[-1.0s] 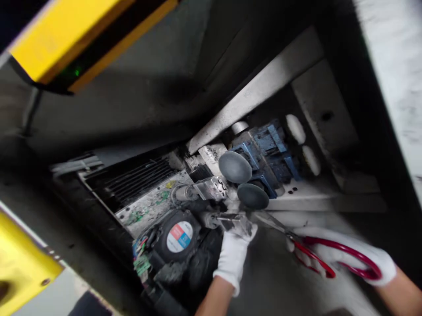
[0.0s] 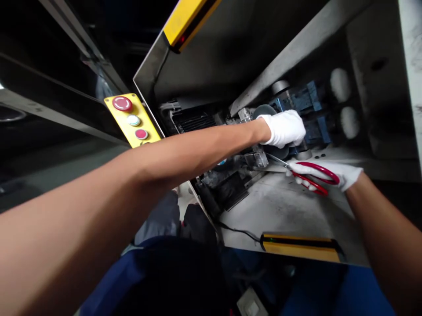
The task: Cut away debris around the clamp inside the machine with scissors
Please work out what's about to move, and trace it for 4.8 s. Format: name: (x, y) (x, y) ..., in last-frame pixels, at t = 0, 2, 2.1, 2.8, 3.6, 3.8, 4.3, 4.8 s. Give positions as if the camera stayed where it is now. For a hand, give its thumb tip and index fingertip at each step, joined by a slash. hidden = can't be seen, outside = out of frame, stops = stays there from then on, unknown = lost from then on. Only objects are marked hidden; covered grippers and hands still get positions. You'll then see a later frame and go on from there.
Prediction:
right hand: (290, 163)/(291, 174) (281, 170)/(288, 172) stops

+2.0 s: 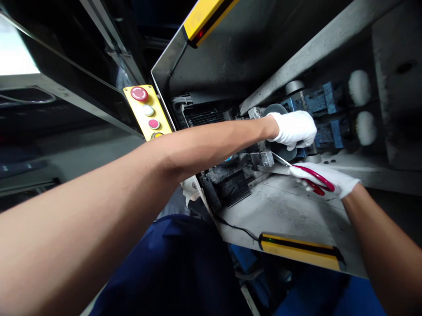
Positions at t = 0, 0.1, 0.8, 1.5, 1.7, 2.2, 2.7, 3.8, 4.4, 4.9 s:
left hand: (291, 144)/(298, 148) (291, 144)/(297, 148) (290, 143)/(296, 145) (290, 143)/(296, 144) (290, 143)/(296, 144) (289, 143)/(296, 145) (288, 143)/(295, 143) (287, 138)/(291, 137) stops

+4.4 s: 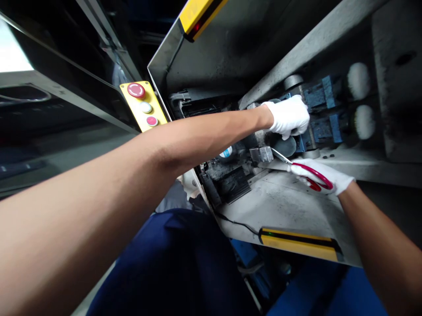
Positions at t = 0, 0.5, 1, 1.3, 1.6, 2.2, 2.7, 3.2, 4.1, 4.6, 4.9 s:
red-handled scissors: (301, 168) (299, 167) (297, 166) (297, 168) (297, 168) (295, 168) (297, 168) (295, 169) (294, 168) stops
left hand: (286, 133)/(291, 135) (284, 131)/(289, 132) (285, 131)/(288, 133) (284, 132)/(289, 133) (285, 133)/(289, 133) (285, 132)/(289, 132) (282, 132)/(287, 130) (283, 132)/(285, 130) stops

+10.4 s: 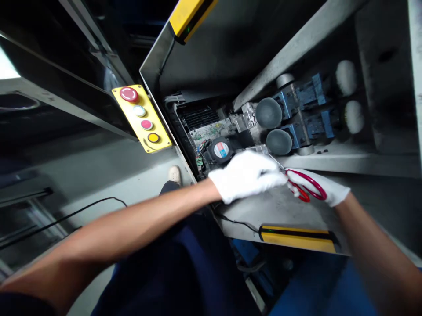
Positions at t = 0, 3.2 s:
red-handled scissors: (295, 176) (303, 150)
left hand: (286, 178)/(271, 184) (285, 149)/(267, 143)
right hand: (286, 175)/(287, 182) (328, 139)/(286, 155)

